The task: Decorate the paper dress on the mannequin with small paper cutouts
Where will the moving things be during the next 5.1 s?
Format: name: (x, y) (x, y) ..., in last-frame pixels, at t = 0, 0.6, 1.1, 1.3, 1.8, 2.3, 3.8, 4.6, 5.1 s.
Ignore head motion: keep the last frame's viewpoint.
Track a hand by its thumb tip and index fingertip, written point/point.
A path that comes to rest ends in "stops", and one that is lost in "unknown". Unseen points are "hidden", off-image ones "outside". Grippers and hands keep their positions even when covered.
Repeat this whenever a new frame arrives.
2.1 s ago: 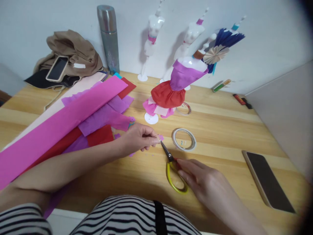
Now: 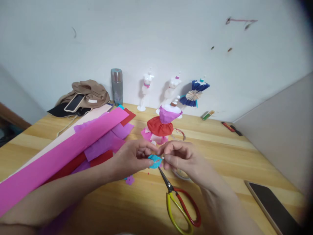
blue leaf-shaped paper cutout: (155, 161) (161, 156) (155, 151) (156, 151) (158, 154) (158, 154) (157, 153) (156, 153) (158, 150)
small strip of white tape: (162, 158) (165, 151) (161, 152) (162, 152) (164, 153) (164, 154) (162, 153) (160, 154) (166, 157)
left hand: (158, 167)/(159, 153) (157, 132)/(159, 148) (163, 156)/(155, 157) (161, 155)/(154, 156) (161, 157)/(156, 158) (160, 158)/(157, 158) (160, 156)/(152, 158) (160, 157)/(150, 159) (161, 152)/(154, 156)
right hand: (160, 156)/(169, 161) (166, 151)/(172, 157) (163, 150)/(165, 159) (166, 147)/(170, 153) (163, 152)/(168, 158) (160, 152)/(168, 159) (159, 153)/(167, 158) (162, 154)/(163, 161) (167, 153)/(168, 161)

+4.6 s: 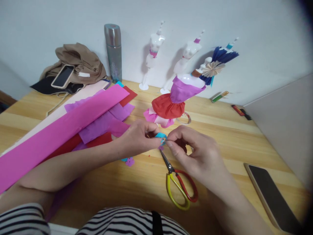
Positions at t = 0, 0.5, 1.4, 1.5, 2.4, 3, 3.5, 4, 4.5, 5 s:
blue leaf-shaped paper cutout: (161, 138) (164, 135) (163, 135) (163, 135) (167, 133) (159, 139) (149, 132) (144, 131) (144, 133) (146, 124)
small strip of white tape: (166, 140) (175, 144) (181, 139) (180, 139) (183, 137) (179, 136) (171, 134) (164, 132) (161, 135) (163, 131)
left hand: (165, 143)/(154, 144) (168, 137)/(159, 142) (167, 136)/(157, 143) (166, 136)/(158, 143) (171, 142)/(171, 137) (169, 139)/(160, 141) (156, 125)/(153, 133) (149, 120)/(145, 131) (147, 109)/(149, 132) (147, 116)/(147, 130)
right hand: (169, 140)/(170, 147) (176, 139)/(177, 149) (180, 135)/(183, 145) (180, 135)/(183, 144) (182, 134)/(185, 139) (178, 133)/(181, 140) (165, 133)/(174, 137) (160, 132)/(166, 137) (160, 133)/(165, 137) (163, 130)/(165, 134)

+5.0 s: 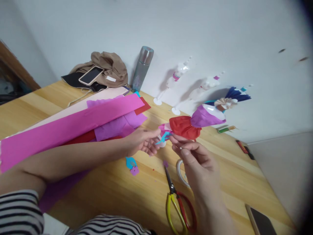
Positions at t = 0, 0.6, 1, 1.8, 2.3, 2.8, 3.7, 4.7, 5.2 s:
blue leaf-shaped paper cutout: (164, 137) (168, 138) (168, 135) (173, 132) (172, 132) (171, 135) (171, 133) stops
small strip of white tape: (180, 148) (179, 157) (177, 154) (173, 152) (168, 152) (166, 153) (166, 146) (167, 148) (168, 149)
left hand: (165, 129)/(160, 142) (168, 144)/(164, 147) (167, 140)/(164, 143) (167, 133)/(162, 139) (167, 133)/(163, 139) (169, 136)/(160, 140) (168, 134)/(163, 140) (170, 134)/(164, 139) (171, 131)/(168, 134)
right hand: (182, 147)/(182, 151) (181, 156)/(179, 163) (178, 155)/(176, 159) (173, 151)/(171, 156) (169, 151)/(169, 158) (168, 155)/(168, 161) (173, 150)/(171, 151) (173, 149)/(173, 148) (170, 150)/(169, 153)

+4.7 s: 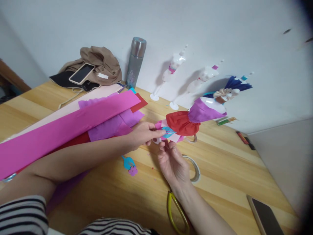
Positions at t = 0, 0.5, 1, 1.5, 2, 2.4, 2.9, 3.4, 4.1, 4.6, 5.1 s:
small strip of white tape: (165, 147) (166, 148) (170, 145) (173, 141) (176, 139) (176, 137) (174, 135) (172, 134) (173, 133) hidden hidden
left hand: (167, 132)/(162, 137) (168, 129)/(166, 132) (168, 130)/(166, 131) (169, 130)/(164, 134) (168, 129)/(165, 133) (168, 130)/(165, 132) (168, 130)/(165, 134) (166, 130)/(165, 133) (167, 130)/(165, 135) (166, 130)/(164, 135) (166, 127)/(164, 132)
right hand: (171, 147)/(171, 146) (167, 149)/(167, 152) (175, 144)/(175, 149) (174, 147)/(173, 152) (178, 139)/(175, 142) (178, 138)/(175, 141) (177, 136)/(174, 140) (176, 135)/(173, 139) (176, 136)/(173, 139) (174, 138)/(170, 141) (173, 137)/(169, 138)

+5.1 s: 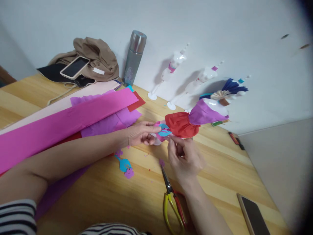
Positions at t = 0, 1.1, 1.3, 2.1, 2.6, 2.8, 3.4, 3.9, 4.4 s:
blue leaf-shaped paper cutout: (164, 130) (165, 131) (164, 131) (164, 131) (164, 131) (165, 132) (155, 135) (152, 150) (161, 155)
small strip of white tape: hidden hidden hidden (172, 135) (176, 136) (178, 138) (170, 148) (154, 172) hidden
left hand: (165, 128)/(162, 133) (166, 129)/(162, 133) (166, 129)/(162, 133) (166, 130)/(163, 134) (166, 129)/(163, 134) (166, 130)/(162, 134) (159, 134)/(155, 137) (155, 150)/(153, 153) (161, 166)/(157, 164)
right hand: (171, 139)/(168, 139) (174, 139)/(171, 140) (176, 139)/(172, 142) (175, 137)/(172, 140) (179, 138)/(176, 141) (180, 140)/(176, 142) (171, 150)/(171, 157) (156, 169)/(158, 178) (154, 169)/(154, 176)

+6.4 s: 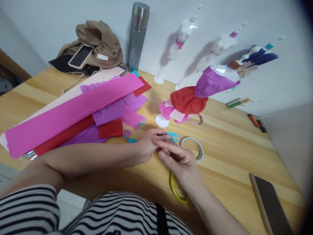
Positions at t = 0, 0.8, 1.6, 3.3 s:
scissors with yellow and red handles: (174, 184) (174, 184) (174, 184) (201, 176)
left hand: (173, 137)/(168, 140) (171, 136)/(170, 139) (175, 136)/(173, 141) (184, 140)/(174, 144)
right hand: (158, 151)/(152, 143) (167, 150)/(159, 137) (171, 149)/(159, 139) (207, 175)/(181, 168)

